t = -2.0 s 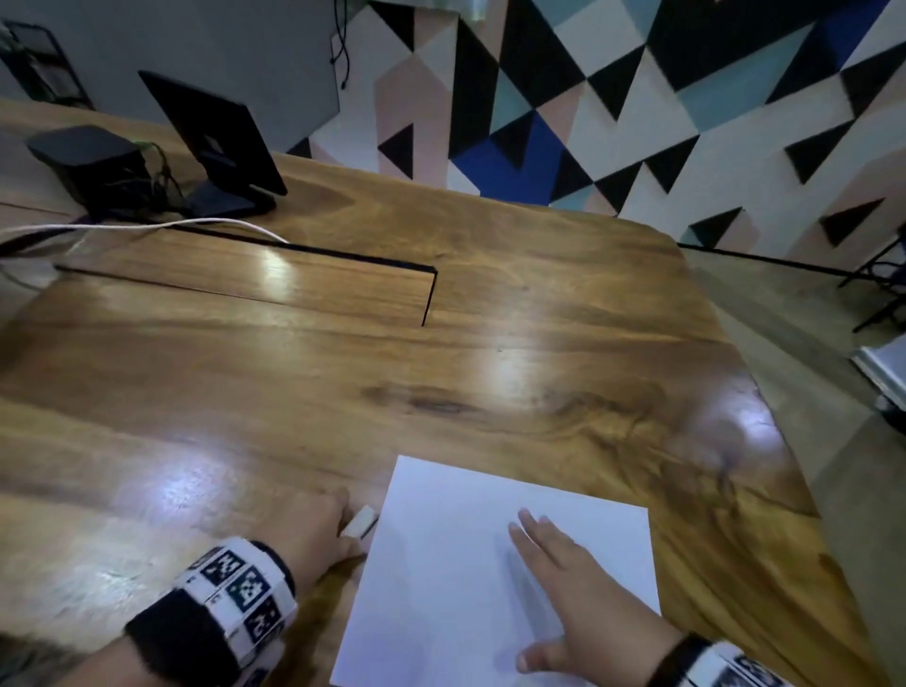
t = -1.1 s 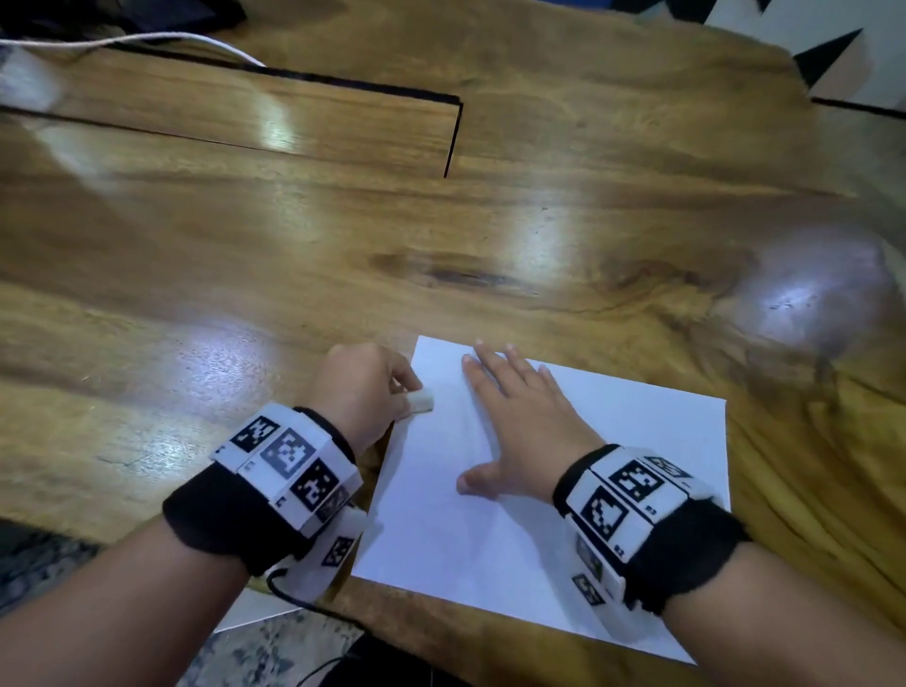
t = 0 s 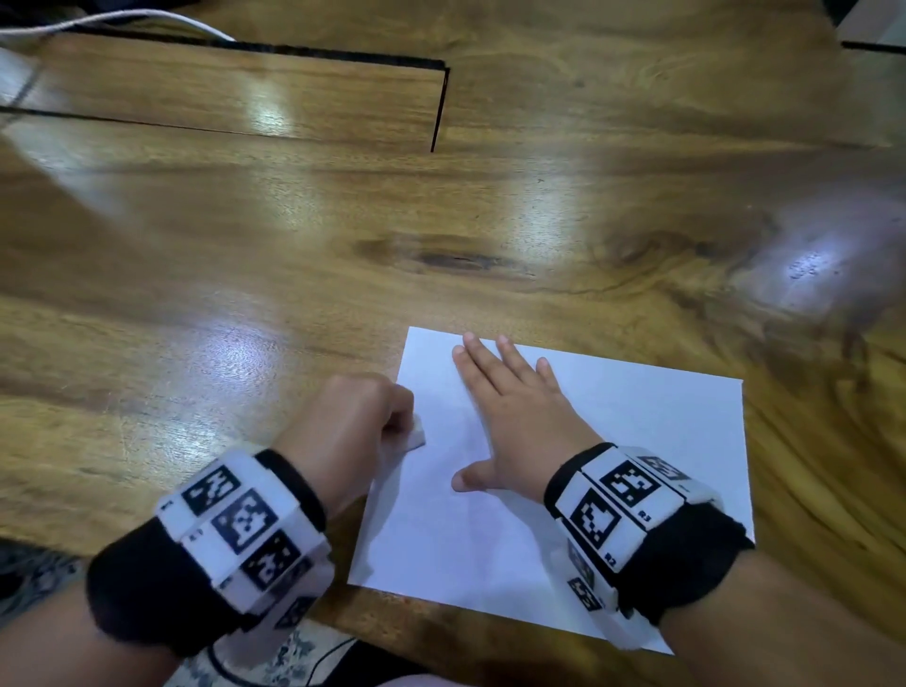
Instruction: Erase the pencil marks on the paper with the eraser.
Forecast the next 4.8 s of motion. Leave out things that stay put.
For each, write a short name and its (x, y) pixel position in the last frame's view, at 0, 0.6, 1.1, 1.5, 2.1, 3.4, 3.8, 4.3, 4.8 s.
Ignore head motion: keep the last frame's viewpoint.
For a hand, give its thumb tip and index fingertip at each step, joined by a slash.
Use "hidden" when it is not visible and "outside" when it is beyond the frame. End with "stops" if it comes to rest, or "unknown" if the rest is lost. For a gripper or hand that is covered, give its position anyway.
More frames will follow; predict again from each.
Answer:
small white eraser: (412, 436) (419, 389) (411, 424) (428, 361) (431, 404) (412, 359) (415, 421) (425, 373) (434, 434)
left hand: (420, 434)/(399, 443) (431, 380)/(421, 384) (416, 419)/(396, 430) (423, 352)/(423, 352) (431, 395)/(418, 414) (428, 356)/(417, 350) (430, 419)/(417, 417) (439, 372)/(426, 367) (427, 438)/(415, 447)
right hand: (445, 475)/(457, 334) (445, 475)/(457, 335) (444, 479)/(454, 337) (441, 485)/(452, 337) (443, 483)/(454, 335) (443, 487)/(452, 337) (443, 489)/(452, 340) (443, 488)/(452, 338) (465, 483)/(468, 337)

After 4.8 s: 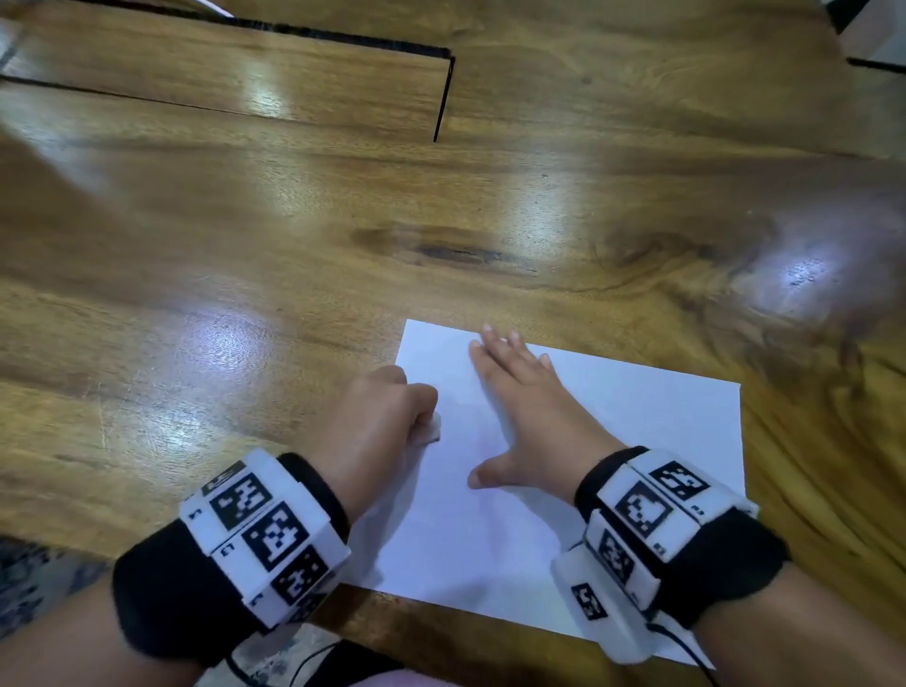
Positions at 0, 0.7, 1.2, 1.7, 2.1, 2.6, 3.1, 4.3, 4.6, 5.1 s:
small white eraser: (429, 429) (451, 396) (463, 358) (466, 363) (453, 361) (444, 384) (428, 497) (425, 406) (407, 511) (423, 400)
left hand: (421, 433)/(410, 442) (462, 391)/(452, 391) (465, 347)/(463, 340) (473, 348)/(467, 346) (464, 349)/(457, 341) (460, 365)/(446, 362) (439, 488)/(429, 485) (434, 400)/(420, 397) (413, 502)/(400, 512) (436, 388)/(426, 372)
right hand: (459, 480)/(466, 332) (464, 482)/(473, 334) (462, 480)/(473, 332) (463, 481)/(474, 335) (463, 481)/(474, 334) (463, 481)/(474, 335) (463, 480)/(473, 338) (466, 527)/(474, 357) (467, 512)/(473, 349) (466, 500)/(470, 338)

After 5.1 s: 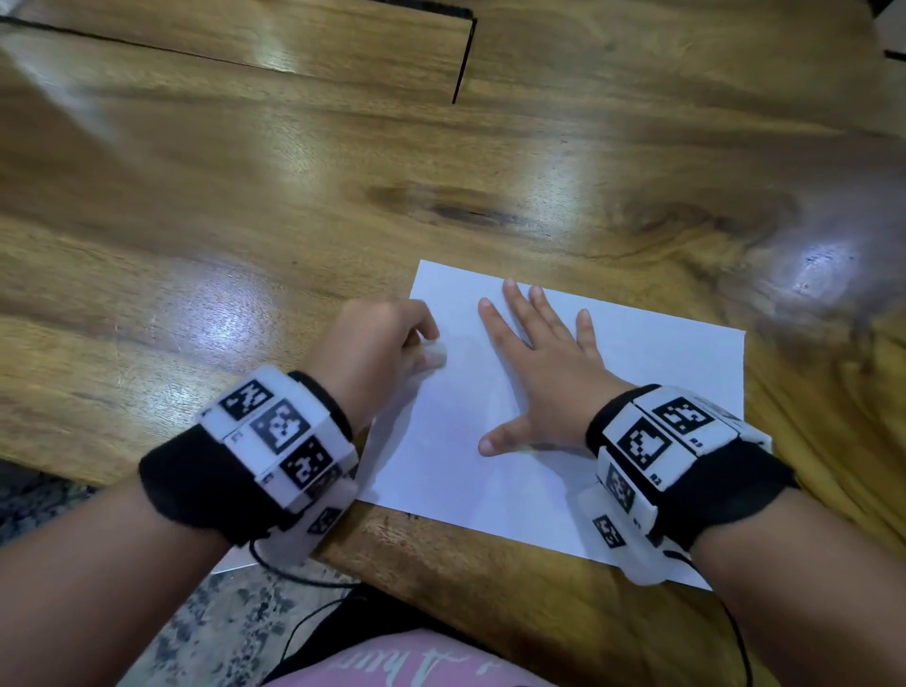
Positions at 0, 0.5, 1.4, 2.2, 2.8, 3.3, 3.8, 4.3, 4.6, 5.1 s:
small white eraser: (433, 354) (428, 375) (401, 463) (450, 404) (465, 354) (464, 378) (457, 410) (422, 448) (427, 375) (424, 390)
left hand: (447, 343)/(437, 327) (441, 370)/(429, 362) (402, 462)/(376, 467) (450, 398)/(444, 409) (474, 343)/(466, 337) (469, 369)/(462, 374) (459, 404)/(451, 411) (429, 452)/(414, 462) (438, 371)/(420, 369) (435, 391)/(416, 393)
right hand: (472, 454)/(482, 297) (472, 453)/(480, 297) (472, 453)/(475, 299) (473, 453)/(476, 299) (477, 473)/(492, 311) (475, 472)/(493, 311) (474, 474)/(493, 309) (476, 473)/(494, 311) (474, 475)/(493, 311) (470, 478)/(470, 321)

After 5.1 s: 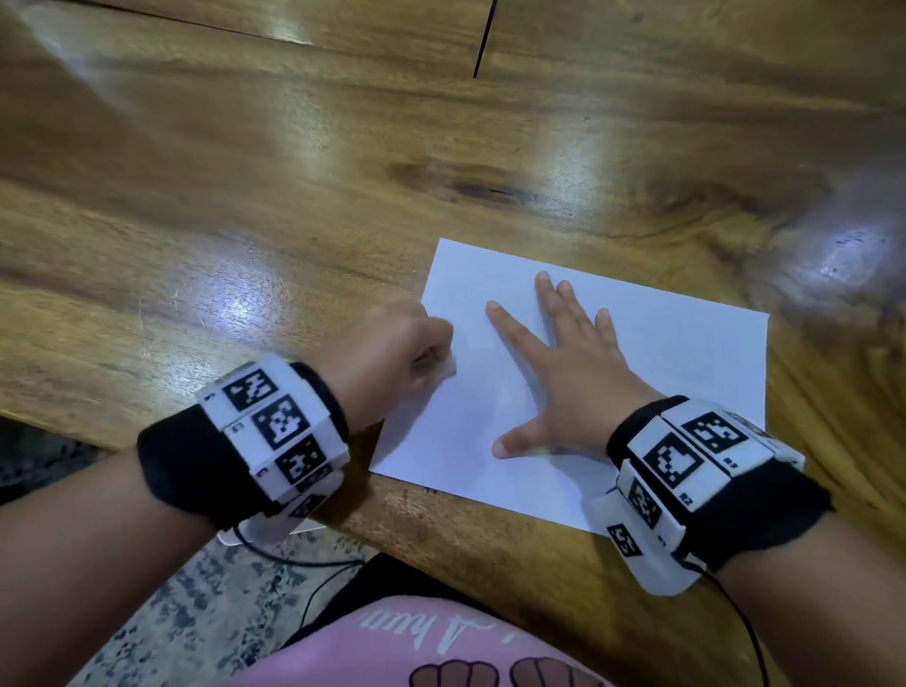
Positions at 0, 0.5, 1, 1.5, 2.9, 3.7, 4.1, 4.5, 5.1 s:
small white eraser: (443, 367) (471, 394) (466, 363) (472, 328) (512, 354) (526, 330) (529, 322) (540, 290) (546, 273)
left hand: (455, 368)/(436, 370) (480, 391)/(464, 396) (472, 362)/(461, 361) (475, 327)/(475, 319) (509, 348)/(499, 355) (522, 320)/(522, 323) (526, 313)/(524, 314) (533, 285)/(538, 287) (551, 257)/(550, 256)
right hand: (488, 455)/(490, 299) (488, 455)/(490, 299) (497, 443)/(536, 283) (510, 407)/(554, 272) (507, 393)/(542, 263) (526, 388)/(545, 268) (523, 385)/(545, 266) (522, 386)/(545, 266) (533, 390)/(564, 280)

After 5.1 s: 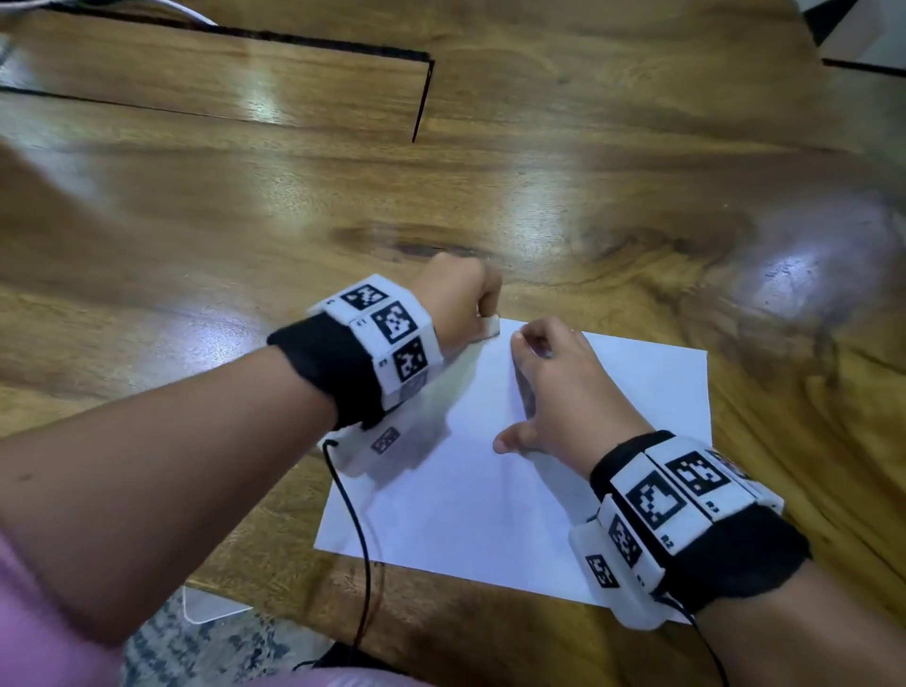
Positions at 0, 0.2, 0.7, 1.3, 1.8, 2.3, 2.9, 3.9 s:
small white eraser: (487, 327) (484, 407) (481, 420) (448, 401) (425, 466) (442, 462) (481, 374) (492, 444)
left hand: (489, 312)/(490, 310) (479, 395)/(476, 396) (477, 400)/(482, 402) (448, 399)/(451, 389) (430, 468)/(410, 473) (434, 461)/(424, 467) (481, 367)/(475, 369) (491, 436)/(482, 447)
right hand: (482, 446)/(508, 331) (472, 447)/(504, 338) (474, 450)/(502, 344) (471, 448)/(497, 325) (459, 460)/(482, 325) (458, 460)/(481, 325) (484, 473)/(505, 327) (486, 489)/(507, 327)

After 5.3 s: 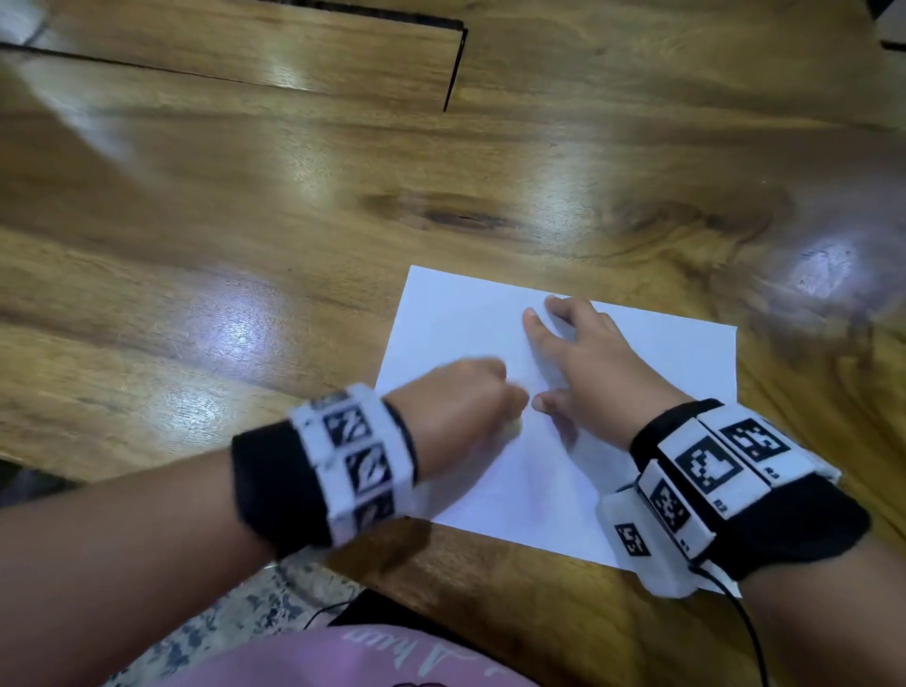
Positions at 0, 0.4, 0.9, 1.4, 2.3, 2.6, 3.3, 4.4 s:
small white eraser: (511, 426) (513, 385) (482, 373) (477, 379) (442, 413) (440, 411) (391, 477) (435, 433)
left hand: (516, 408)/(510, 417) (515, 370)/(516, 363) (489, 366)/(487, 364) (484, 370)/(481, 370) (450, 413)/(433, 426) (452, 417)/(432, 416) (392, 473)/(385, 476) (447, 432)/(443, 422)
right hand: (529, 393)/(520, 303) (523, 409)/(519, 303) (505, 431)/(523, 302) (493, 441)/(526, 300) (486, 480)/(467, 338) stops

